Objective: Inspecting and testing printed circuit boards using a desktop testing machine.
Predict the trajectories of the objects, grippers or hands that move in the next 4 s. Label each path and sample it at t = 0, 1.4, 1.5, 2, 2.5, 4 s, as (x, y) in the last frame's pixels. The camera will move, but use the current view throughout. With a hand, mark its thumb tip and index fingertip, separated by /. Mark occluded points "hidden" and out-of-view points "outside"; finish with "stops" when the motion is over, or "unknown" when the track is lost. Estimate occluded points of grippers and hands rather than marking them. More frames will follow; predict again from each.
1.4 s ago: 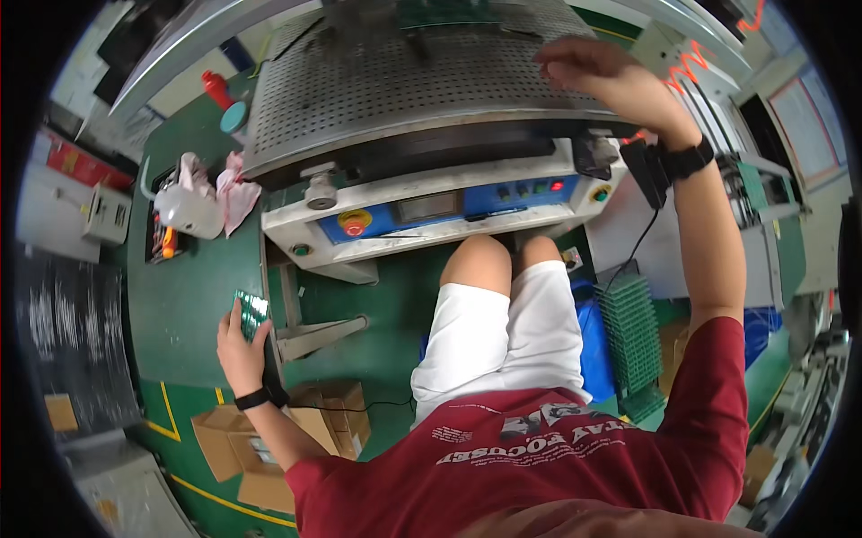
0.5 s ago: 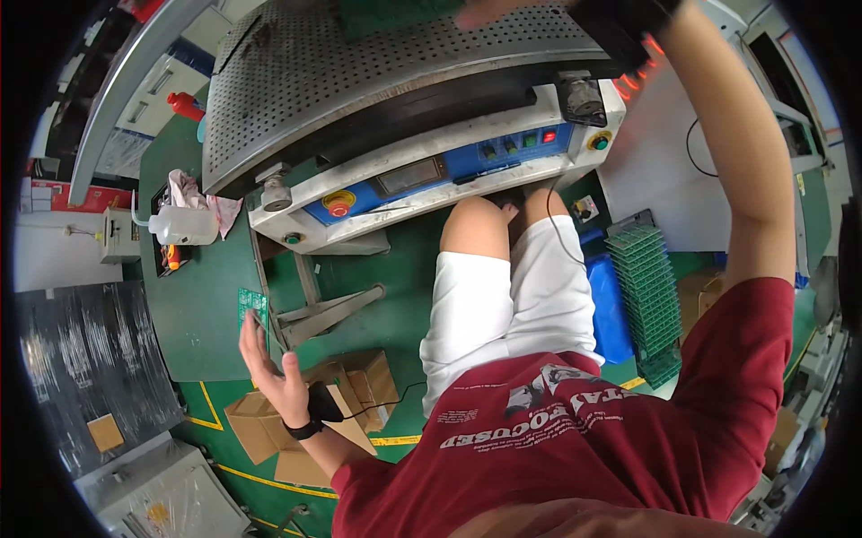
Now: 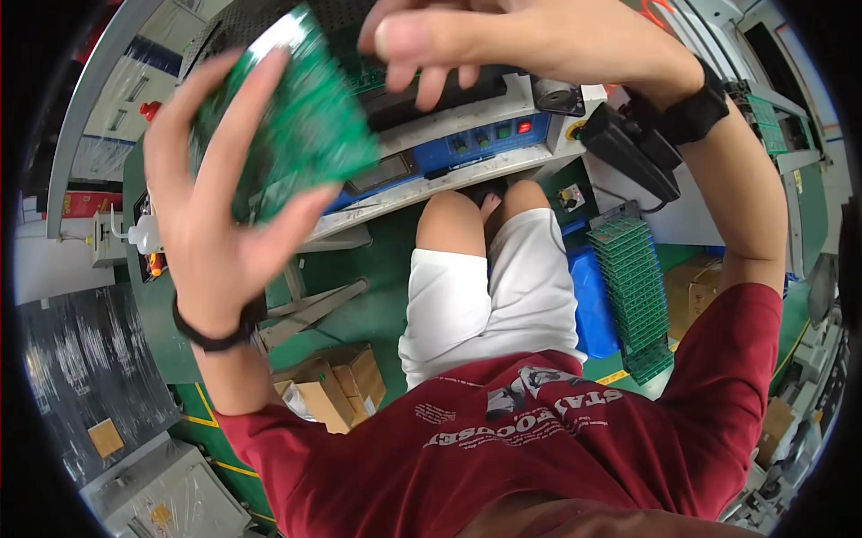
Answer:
green circuit board panel: (285, 118) outside outside outside outside outside
left hand: (324, 180)/(276, 64) (286, 4)/(275, 24) (287, 1)/(278, 22) outside/(276, 19) outside/(279, 17) (322, 102)/(344, 100)
right hand: (366, 24)/(396, 34) outside outside outside outside (537, 150)/(575, 132)

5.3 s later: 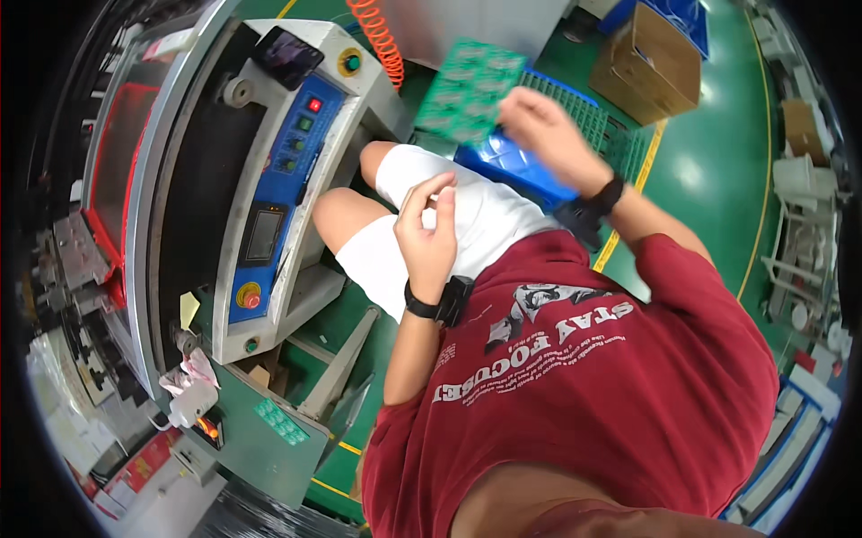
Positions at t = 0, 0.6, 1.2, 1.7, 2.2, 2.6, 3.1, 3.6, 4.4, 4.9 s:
green circuit board panel: (469, 91) (608, 142) (607, 146) hidden hidden hidden hidden hidden hidden hidden
black smartphone: (285, 58) (285, 58) (285, 58) (285, 58) (285, 58) (291, 64) (296, 71) stops
left hand: (435, 193)/(438, 181) (442, 220)/(442, 208) (429, 241)/(429, 230) (420, 239)/(420, 229) (401, 251)/(398, 236) (394, 231)/(392, 216) (391, 236)/(391, 224) (389, 235)/(389, 224) (382, 185)/(387, 181) (373, 189)/(375, 178)
right hand: (503, 111)/(501, 123) (607, 139)/(610, 147) (603, 137)/(611, 149) (420, 137)/(408, 121) (306, 87)/(305, 30) (302, 87)/(306, 39) (311, 106)/(316, 57) (354, 107)/(364, 74) (382, 173)/(382, 179) (379, 177)/(380, 181)

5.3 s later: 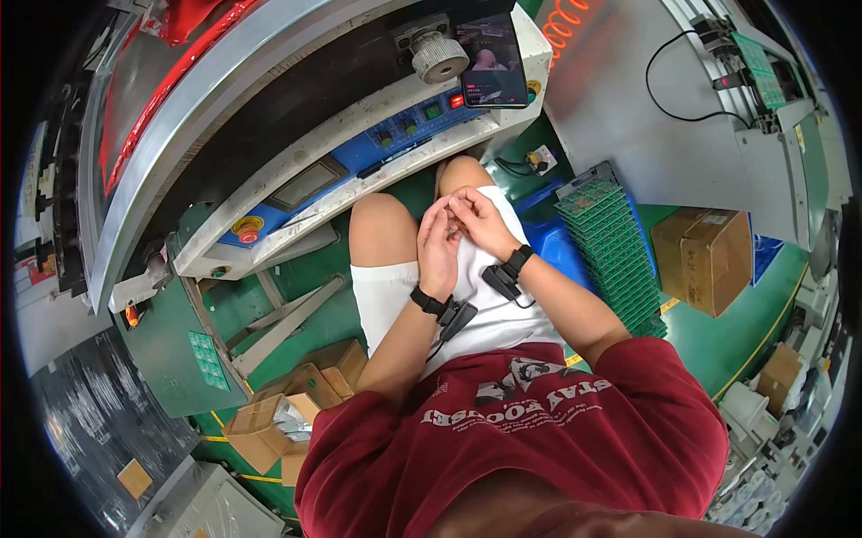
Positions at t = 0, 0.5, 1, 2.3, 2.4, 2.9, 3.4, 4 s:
left hand: (440, 212)/(448, 198) (448, 211)/(453, 195) (448, 209)/(453, 194) (450, 210)/(455, 196) (452, 209)/(457, 196) (461, 212)/(466, 200) (477, 220)/(485, 214) (479, 224)/(488, 219)
right hand: (454, 200)/(449, 204) (458, 198)/(454, 202) (456, 195)/(453, 200) (460, 196)/(457, 197) (461, 196)/(459, 197) (466, 196)/(463, 190) (558, 101)/(556, 72) (594, 160)/(600, 133)

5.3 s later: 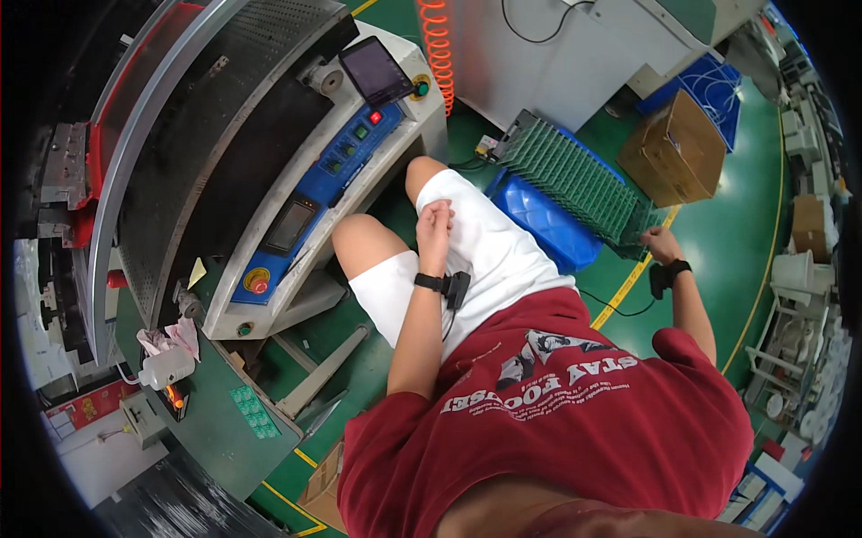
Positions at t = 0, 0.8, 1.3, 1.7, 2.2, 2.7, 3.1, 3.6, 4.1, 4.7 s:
green circuit board panel: (641, 229) outside outside stops
green circuit board panel: (255, 412) (255, 412) (255, 412) (255, 412) (255, 412) (255, 412) (254, 413) (254, 412) (318, 383) (318, 351)
left hand: (442, 205)/(449, 205) (445, 209)/(450, 207) (448, 210)/(451, 208) (450, 211)/(453, 207) (432, 216)/(434, 210) (255, 422)/(239, 423) (277, 428)/(254, 424) (268, 425)/(247, 420) (334, 413)/(311, 390) (329, 385)/(311, 358)
right hand: (642, 237)/(644, 245) (618, 17)/(606, 20) outside outside (459, 68)/(450, 56) (412, 101)/(407, 68) (478, 54)/(467, 30) (331, 20)/(308, 11) (189, 100)/(196, 69) (234, 90)/(233, 47)

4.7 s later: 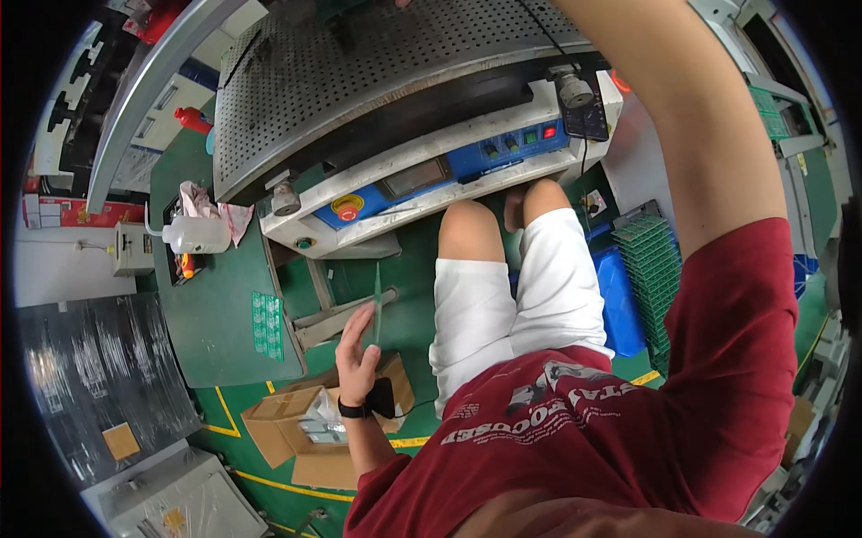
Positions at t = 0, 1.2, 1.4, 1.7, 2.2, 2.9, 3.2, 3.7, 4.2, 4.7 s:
green circuit board panel: (356, 5) (447, 60) (452, 66) stops
green circuit board panel: (377, 307) (382, 252) (386, 162) (414, 37) (377, 11) outside (354, 1) outside (346, 1) outside
left hand: (375, 346)/(367, 309) (384, 314)/(363, 251) (384, 247)/(348, 161) (426, 3)/outside outside/(316, 14) (321, 11)/(311, 34) stops
right hand: (475, 23)/outside (498, 85)/(473, 1) (467, 1)/outside outside outside outside outside outside outside outside

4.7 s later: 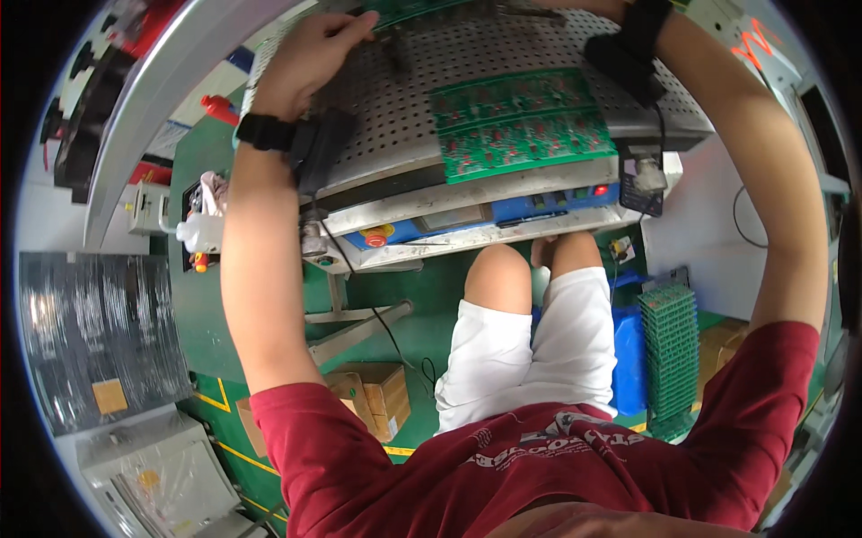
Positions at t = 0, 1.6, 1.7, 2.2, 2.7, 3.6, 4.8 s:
green circuit board panel: (523, 122) (523, 122) (523, 122) (508, 116) (546, 280) (597, 352) (688, 416)
green circuit board panel: (418, 8) (501, 16) (501, 16) (501, 16) hidden hidden hidden
left hand: (375, 22)/(361, 44) (269, 90)/(288, 80) (242, 230)/(259, 222) (487, 367)/(486, 358) (542, 383)/(462, 269) (587, 419)/(550, 357) (604, 366)/(619, 341)
right hand: outside (642, 19)/outside (710, 119)/(665, 79) (522, 150)/(495, 165) (590, 330)/(567, 337) (605, 399)/(578, 391) (688, 424)/(679, 430)

